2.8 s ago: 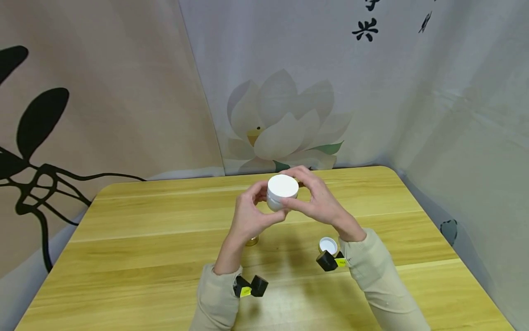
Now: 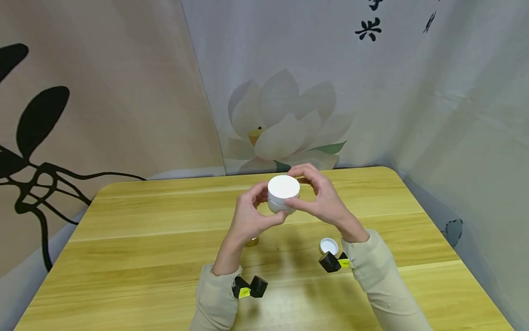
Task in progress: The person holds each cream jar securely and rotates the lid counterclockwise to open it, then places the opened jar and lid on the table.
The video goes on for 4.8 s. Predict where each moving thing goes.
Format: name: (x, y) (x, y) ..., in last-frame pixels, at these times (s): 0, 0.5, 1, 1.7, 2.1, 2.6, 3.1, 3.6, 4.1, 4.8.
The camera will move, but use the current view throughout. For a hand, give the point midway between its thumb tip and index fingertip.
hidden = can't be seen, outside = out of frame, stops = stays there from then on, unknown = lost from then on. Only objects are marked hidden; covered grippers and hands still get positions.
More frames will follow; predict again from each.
white jar lid: (283, 188) (291, 181) (311, 179) (323, 195) (323, 205) (323, 207) (322, 210) (319, 214) (315, 217) (312, 222)
right hand: (280, 190) (286, 181) (306, 181) (319, 197) (315, 206) (314, 208) (313, 210) (309, 214) (306, 215) (303, 221)

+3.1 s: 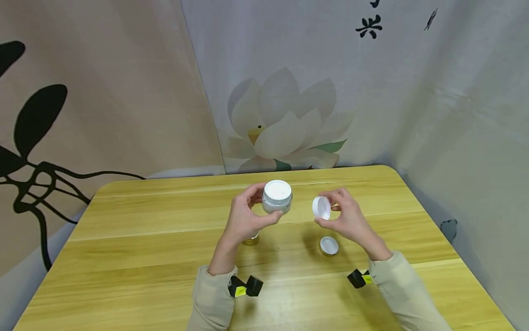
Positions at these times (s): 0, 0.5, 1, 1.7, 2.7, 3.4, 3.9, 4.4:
frosted glass cream jar: (277, 198) (276, 198) (276, 198) (275, 198) (275, 204) (282, 216) (288, 225) (291, 232)
white jar lid: (322, 209) (319, 213) (315, 216) (312, 221) stops
left hand: (272, 200) (272, 200) (271, 200) (270, 200) (271, 206) (277, 218) (283, 227) (286, 234)
right hand: (313, 209) (309, 213) (306, 214) (303, 220) stops

